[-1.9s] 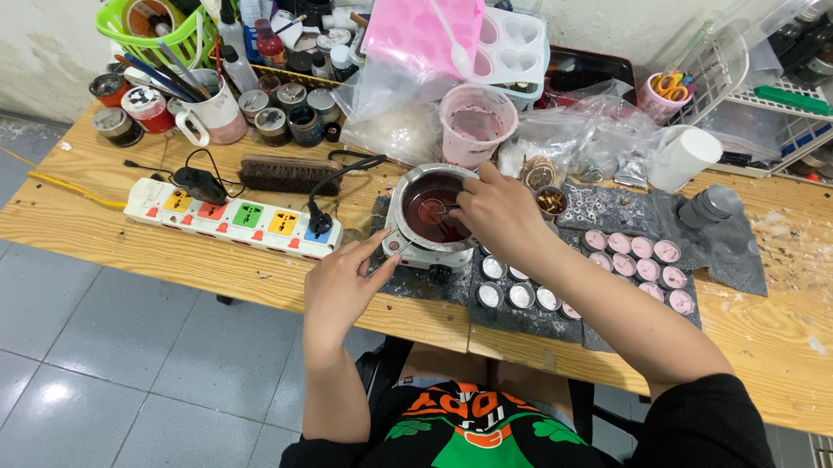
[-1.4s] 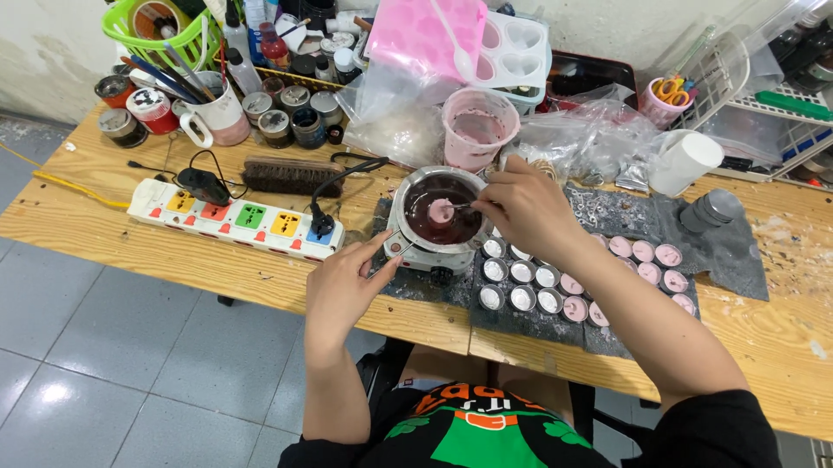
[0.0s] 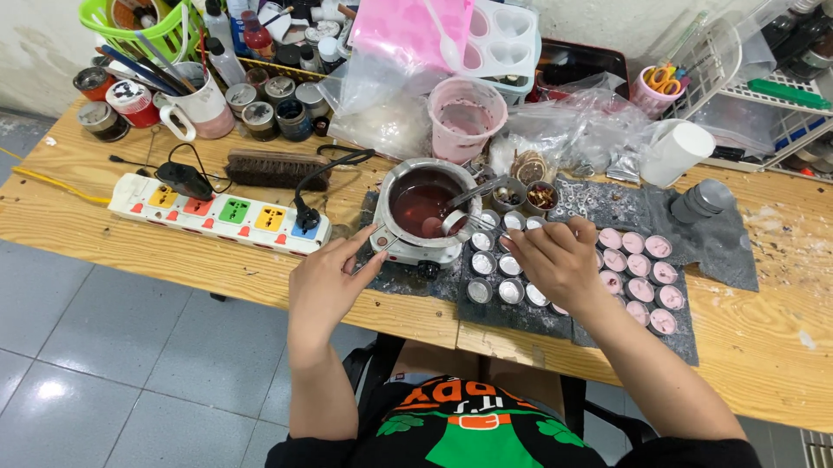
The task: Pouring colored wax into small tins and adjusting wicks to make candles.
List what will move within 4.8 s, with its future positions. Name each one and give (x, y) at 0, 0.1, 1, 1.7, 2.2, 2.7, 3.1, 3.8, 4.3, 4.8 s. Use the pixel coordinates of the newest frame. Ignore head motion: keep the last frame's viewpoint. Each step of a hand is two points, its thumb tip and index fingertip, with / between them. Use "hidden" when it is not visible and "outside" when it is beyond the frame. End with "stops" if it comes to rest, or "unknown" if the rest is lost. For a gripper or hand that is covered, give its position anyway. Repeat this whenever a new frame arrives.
metal tweezers: (488, 227) (491, 227) (498, 226) (505, 221) (597, 214) (586, 216) (588, 223) (512, 270) stops
small round candle tin: (454, 222) (456, 222) (460, 222) (465, 218) (560, 211) (564, 228) stops
right hand: (505, 240)/(513, 234) (507, 239)/(514, 232) (506, 237)/(513, 232) (515, 230)/(522, 229) (600, 220)/(611, 217) (595, 223)/(599, 226) (577, 227)/(585, 218) (501, 226)/(514, 197) (476, 187)/(474, 183) (480, 189)/(479, 182)

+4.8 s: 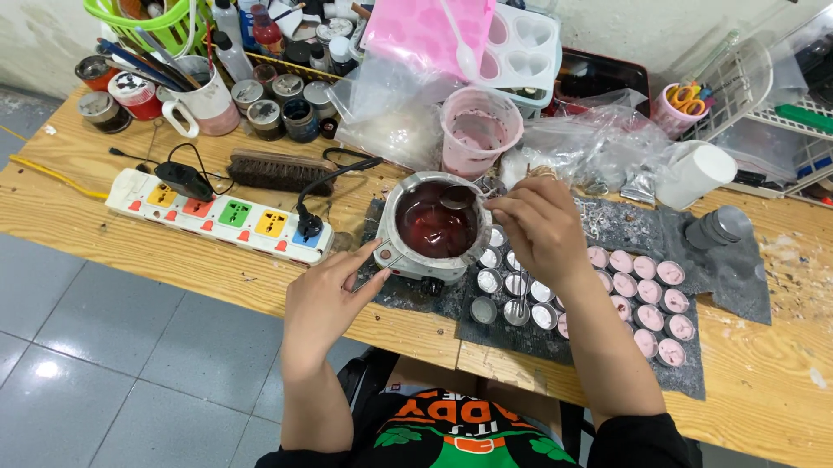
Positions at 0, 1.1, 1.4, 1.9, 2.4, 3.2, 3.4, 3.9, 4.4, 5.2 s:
metal spoon: (474, 202) (464, 217) (462, 218) (474, 211) (463, 220) (468, 217) (465, 225) (484, 201) (474, 223) (473, 218)
right hand: (494, 208)/(494, 201) (478, 220)/(474, 215) (478, 221)/(473, 216) (490, 216)/(486, 216) (490, 208)/(481, 210) (488, 209)/(479, 211) (502, 200)/(488, 210) (535, 187)/(517, 191) (509, 210)/(500, 211) (526, 193)/(506, 201)

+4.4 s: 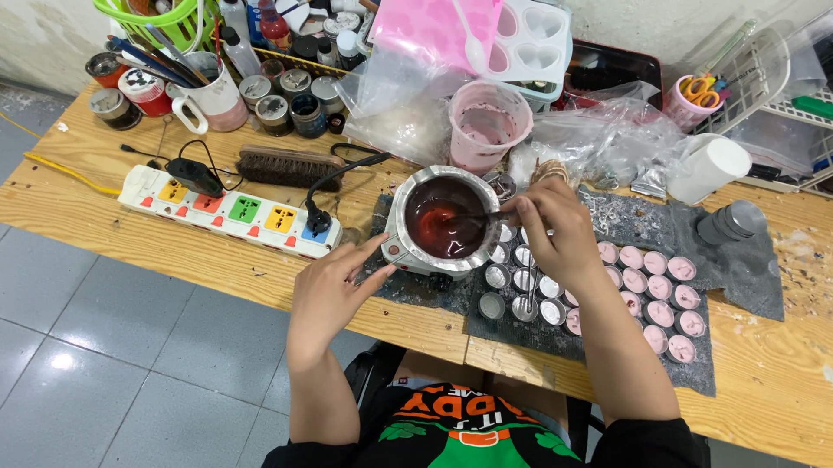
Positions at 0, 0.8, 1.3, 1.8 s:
right hand: (517, 204)/(508, 206) (535, 187)/(514, 195) (536, 210)/(519, 218) (535, 240)/(523, 236)

